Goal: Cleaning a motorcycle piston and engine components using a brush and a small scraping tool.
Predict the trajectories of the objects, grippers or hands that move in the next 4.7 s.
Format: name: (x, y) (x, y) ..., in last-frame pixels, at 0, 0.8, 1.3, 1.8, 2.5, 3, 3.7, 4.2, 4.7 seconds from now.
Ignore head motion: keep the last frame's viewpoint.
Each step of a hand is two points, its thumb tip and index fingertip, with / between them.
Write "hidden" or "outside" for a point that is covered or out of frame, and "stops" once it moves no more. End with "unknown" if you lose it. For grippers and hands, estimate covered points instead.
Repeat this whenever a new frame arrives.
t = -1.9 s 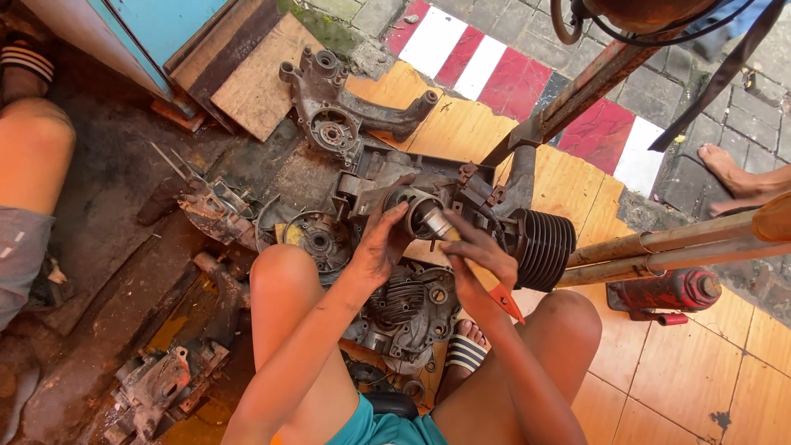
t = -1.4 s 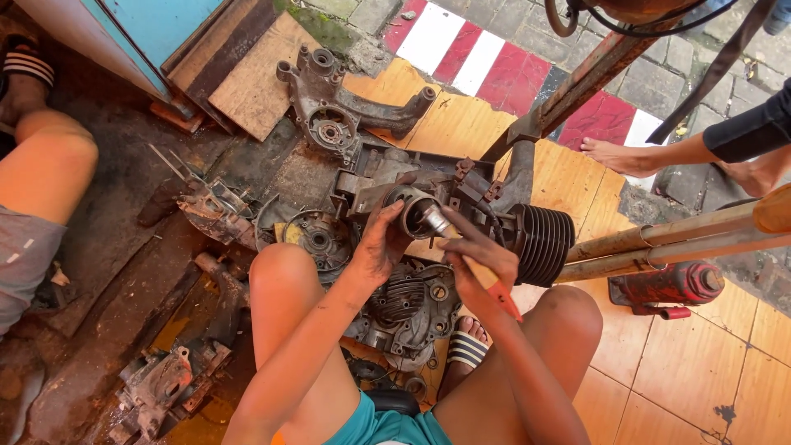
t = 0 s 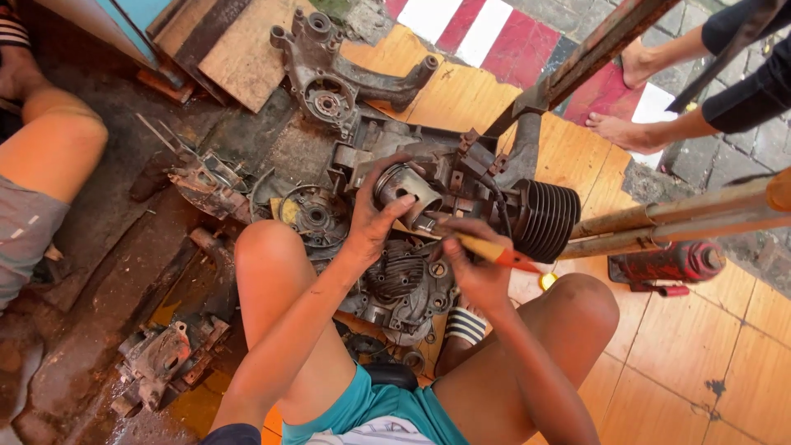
silver metal piston: (408, 193) (387, 262) (379, 254) (378, 256) (399, 254) hidden hidden hidden hidden
paintbrush with red-tipped wooden handle: (480, 246) (398, 268) (392, 259) (388, 255) (386, 276) stops
left hand: (403, 192)/(397, 151) (382, 291)/(383, 251) (385, 263)/(367, 236) (382, 273)/(371, 244) (402, 261)/(390, 231) (475, 262)/(481, 246) (565, 266)/(545, 195) (569, 251)/(554, 191) (560, 240)/(553, 183)
right hand: (444, 237)/(441, 226) (385, 277)/(398, 270) (386, 276)/(403, 257) (387, 279)/(397, 257) (402, 275)/(413, 242) (521, 265)/(525, 251) (542, 241)/(549, 237) (542, 240)/(548, 232) (550, 242)/(560, 205)

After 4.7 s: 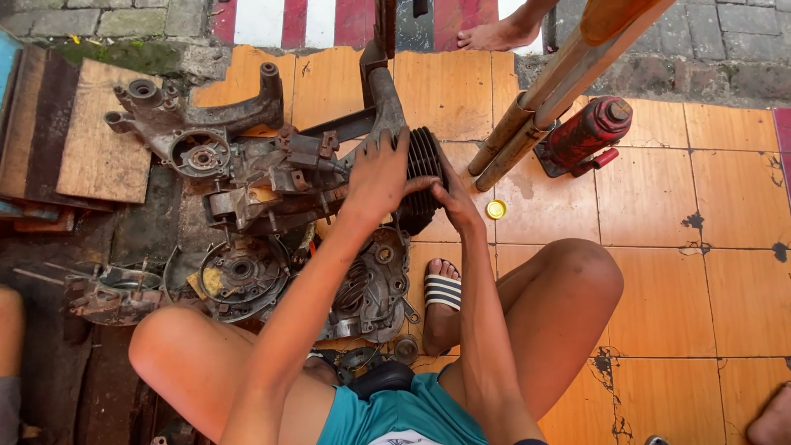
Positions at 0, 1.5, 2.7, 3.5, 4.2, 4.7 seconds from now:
left hand: (436, 180)/(404, 130) (402, 210)/(385, 195) (408, 208)/(397, 198) (450, 177)/(408, 149) (445, 155)/(409, 124) (417, 146)/(375, 156)
right hand: (429, 187)/(433, 144) (430, 183)/(428, 137) (430, 179)/(431, 132) (432, 189)/(439, 174) (421, 176)/(424, 171) (427, 164)/(428, 171)

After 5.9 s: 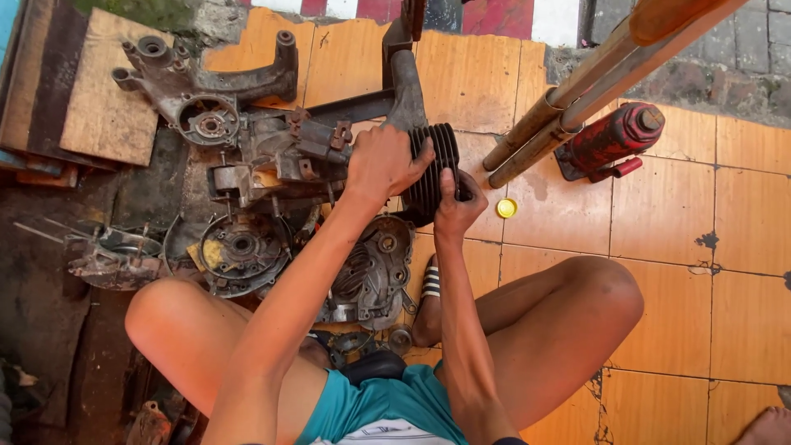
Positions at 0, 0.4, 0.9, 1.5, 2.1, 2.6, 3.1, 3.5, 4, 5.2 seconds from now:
left hand: (431, 140)/(395, 169) (436, 147)/(397, 173) (434, 151)/(398, 171) (435, 152)/(395, 173) (434, 147)/(398, 171) (433, 148)/(396, 170) (434, 148)/(397, 171) (389, 160)/(384, 179) (377, 160)/(383, 176) (377, 161)/(383, 178)
right hand: (448, 166)/(449, 170) (452, 165)/(453, 171) (452, 167)/(454, 171) (458, 169)/(460, 170) (448, 149)/(447, 169) (450, 143)/(450, 169) (455, 148)/(449, 168) (454, 149)/(450, 165) (450, 149)/(453, 163) (458, 145)/(456, 161)

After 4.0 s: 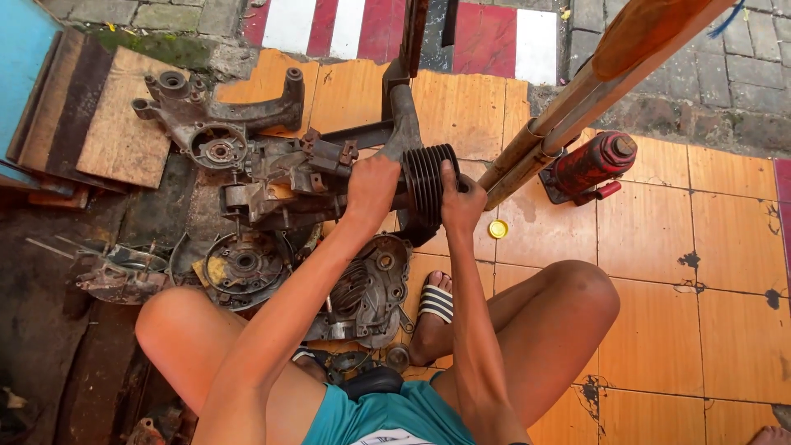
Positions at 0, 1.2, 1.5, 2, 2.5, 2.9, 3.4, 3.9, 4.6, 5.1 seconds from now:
right hand: (444, 165)/(447, 178) (452, 161)/(450, 176) (455, 165)/(448, 177) (453, 162)/(450, 176) (453, 165)/(448, 176) (449, 163)/(449, 173) (448, 162)/(450, 172) (455, 167)/(452, 176) (457, 165)/(458, 175) (463, 173)/(473, 155)

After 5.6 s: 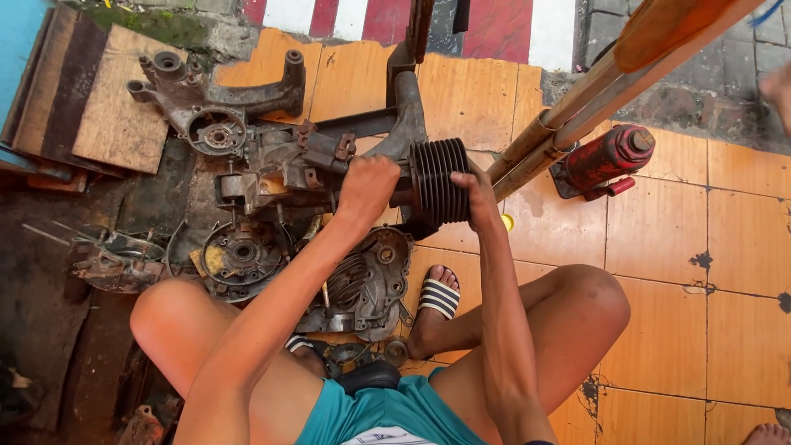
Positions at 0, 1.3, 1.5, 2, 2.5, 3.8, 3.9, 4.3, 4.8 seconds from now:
left hand: (375, 171)/(379, 187) (378, 171)/(379, 187) (379, 169)/(379, 187) (379, 169)/(379, 184) (389, 175)/(389, 170) (386, 173)/(388, 183) stops
right hand: (457, 184)/(455, 160) (458, 178)/(459, 148) (455, 221)/(466, 165) (461, 195)/(465, 164) (453, 186)/(462, 151) (453, 188)/(465, 142) (453, 190)/(464, 143) (447, 186)/(457, 178) (444, 163)/(454, 185)

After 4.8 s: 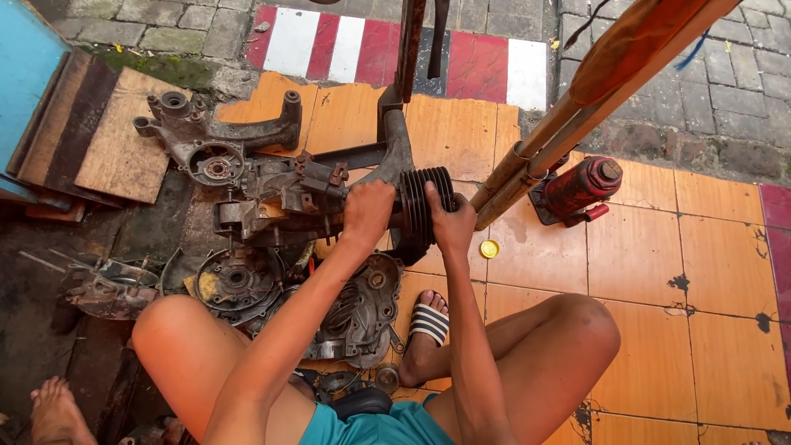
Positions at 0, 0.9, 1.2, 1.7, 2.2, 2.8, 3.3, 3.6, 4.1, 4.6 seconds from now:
left hand: (380, 198)/(379, 203) (374, 197)/(376, 208) (373, 195)/(377, 206) (376, 198)/(380, 206) (383, 240)/(373, 220) (379, 236)/(379, 230) (376, 229)/(374, 211) (369, 217)/(371, 209) (358, 210)/(366, 195) (373, 206)/(379, 196)
right hand: (429, 186)/(439, 207) (434, 185)/(440, 199) (437, 181)/(441, 195) (439, 180)/(444, 193) (449, 208)/(449, 205) (449, 200)/(449, 207) (448, 203)/(447, 208) (446, 203)/(449, 210) (441, 202)/(447, 206) (440, 191)/(441, 207)

